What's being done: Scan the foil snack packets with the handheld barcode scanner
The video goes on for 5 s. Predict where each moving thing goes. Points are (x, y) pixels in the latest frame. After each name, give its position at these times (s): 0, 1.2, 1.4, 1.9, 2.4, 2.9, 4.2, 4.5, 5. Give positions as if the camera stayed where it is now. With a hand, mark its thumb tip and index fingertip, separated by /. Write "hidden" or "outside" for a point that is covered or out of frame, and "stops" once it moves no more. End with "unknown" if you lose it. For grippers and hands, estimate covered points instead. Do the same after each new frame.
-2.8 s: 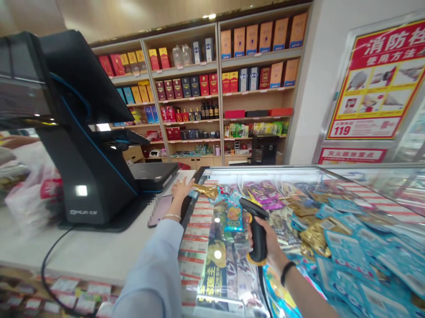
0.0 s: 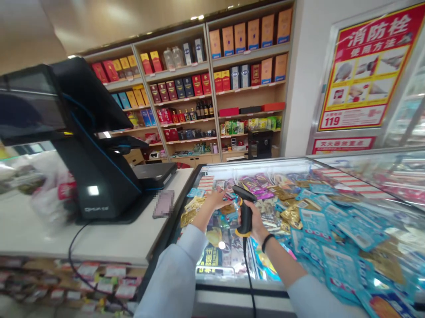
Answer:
black and yellow barcode scanner: (246, 210) (245, 211) (244, 210) (246, 211) (247, 208) (248, 209) (242, 221) stops
small blue snack packet: (228, 197) (228, 199) (229, 198) (228, 198) (228, 198) (219, 194) (204, 185) (205, 186) (206, 190)
left hand: (231, 202)/(227, 190) (228, 204)/(228, 200) (231, 205)/(227, 200) (232, 206)/(228, 201) (231, 205)/(226, 202) (219, 202)/(221, 201) (198, 192)/(203, 189) stops
right hand: (243, 200)/(242, 207) (241, 200)/(241, 209) (241, 200)/(241, 208) (243, 199)/(242, 207) (244, 199)/(243, 207) (245, 198)/(244, 206) (235, 210)/(236, 212) stops

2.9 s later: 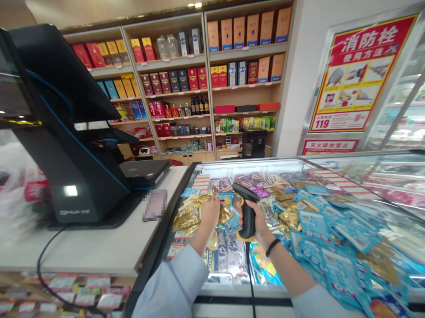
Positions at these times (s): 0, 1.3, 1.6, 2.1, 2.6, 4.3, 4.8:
black and yellow barcode scanner: (248, 211) (243, 225) (243, 223) (240, 222) (291, 245) outside outside
small blue snack packet: (216, 194) (200, 186) (201, 186) (202, 190) (225, 196) (319, 211) (362, 245)
left hand: (215, 203)/(217, 202) (193, 193)/(200, 189) (193, 193)/(199, 189) (195, 193)/(199, 188) (222, 197)/(224, 192) (329, 220)/(317, 206) (393, 297)/(379, 267)
right hand: (245, 200)/(243, 208) (235, 214)/(236, 215) (235, 214)/(235, 215) (234, 213)/(233, 216) (288, 231)/(276, 230) (423, 242)/(403, 234) outside/(400, 236)

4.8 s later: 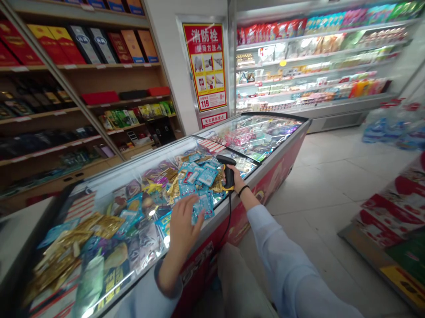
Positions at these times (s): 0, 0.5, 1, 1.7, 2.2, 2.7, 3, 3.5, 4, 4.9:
black and yellow barcode scanner: (228, 172) (213, 176) (140, 218) (143, 219) (144, 215) (142, 220) (123, 231) (109, 237) (110, 237) (185, 183)
gold foil snack packet: hidden hidden (106, 226) (114, 226) (107, 220) (69, 221) (32, 234) (34, 232) (36, 231) (122, 188)
left hand: (199, 207)/(198, 195) (87, 227)/(89, 220) (103, 228)/(89, 226) (117, 231)/(98, 224) (113, 226)/(92, 211) (81, 223)/(43, 221) (44, 234)/outside unknown
right hand: (224, 164)/(220, 169) (211, 169)/(206, 173) (132, 211)/(134, 218) (136, 210)/(136, 218) (137, 209)/(138, 217) (135, 211)/(134, 218) (110, 227)/(114, 229) (98, 230)/(99, 238) (96, 231)/(100, 241) (180, 172)/(178, 181)

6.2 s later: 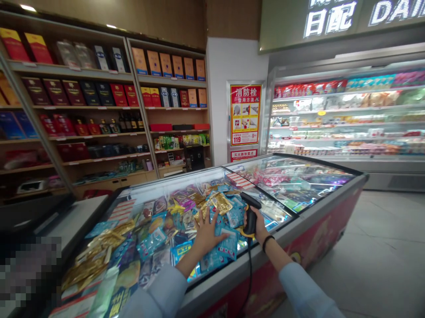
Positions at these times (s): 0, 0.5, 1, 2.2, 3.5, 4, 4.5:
black and yellow barcode scanner: (251, 215) (254, 212) (196, 219) (162, 236) (163, 234) (205, 224) (245, 214)
gold foil snack packet: hidden hidden hidden (92, 230) (84, 227) (86, 225) (194, 208)
left hand: (229, 233)/(217, 208) (218, 222)/(205, 201) (122, 242)/(118, 218) (89, 231)/(85, 227) (81, 227)/(74, 224) (83, 231)/(69, 233) (190, 208)/(187, 203)
right hand: (250, 205)/(246, 210) (253, 205)/(250, 206) (195, 211)/(192, 215) (157, 227)/(156, 237) (160, 224)/(157, 234) unknown

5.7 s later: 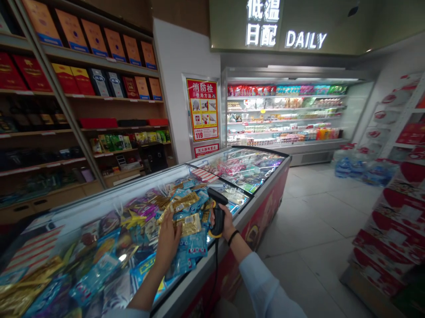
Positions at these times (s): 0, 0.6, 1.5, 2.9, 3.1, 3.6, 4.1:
black and yellow barcode scanner: (218, 213) (219, 213) (219, 212) (89, 285) (92, 282) (96, 280) (95, 278)
left hand: (180, 223)/(175, 210) (184, 223)/(170, 204) (176, 222)/(176, 213) outside outside outside (12, 317)/outside
right hand: (220, 204)/(213, 208) (223, 202)/(212, 206) (223, 204)/(213, 207) (84, 266)/(74, 287) (87, 265)/(77, 286) (90, 263)/(84, 285) (91, 260)/(83, 283)

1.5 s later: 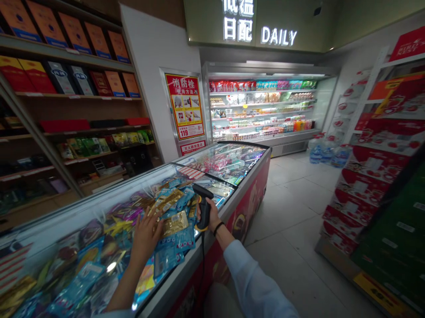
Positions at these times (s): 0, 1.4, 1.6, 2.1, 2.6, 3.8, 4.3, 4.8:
black and yellow barcode scanner: (204, 207) (68, 299) (72, 296) (76, 293) (75, 291) (69, 289) (60, 308) (62, 305)
left hand: (161, 223)/(162, 213) outside outside outside outside outside outside outside
right hand: (207, 199)/(199, 203) (60, 281)/(50, 305) (63, 279)/(54, 303) (68, 277)/(62, 301) (68, 274)/(61, 299) (62, 276)/(51, 293) (49, 290)/(47, 311) (49, 291)/(48, 312)

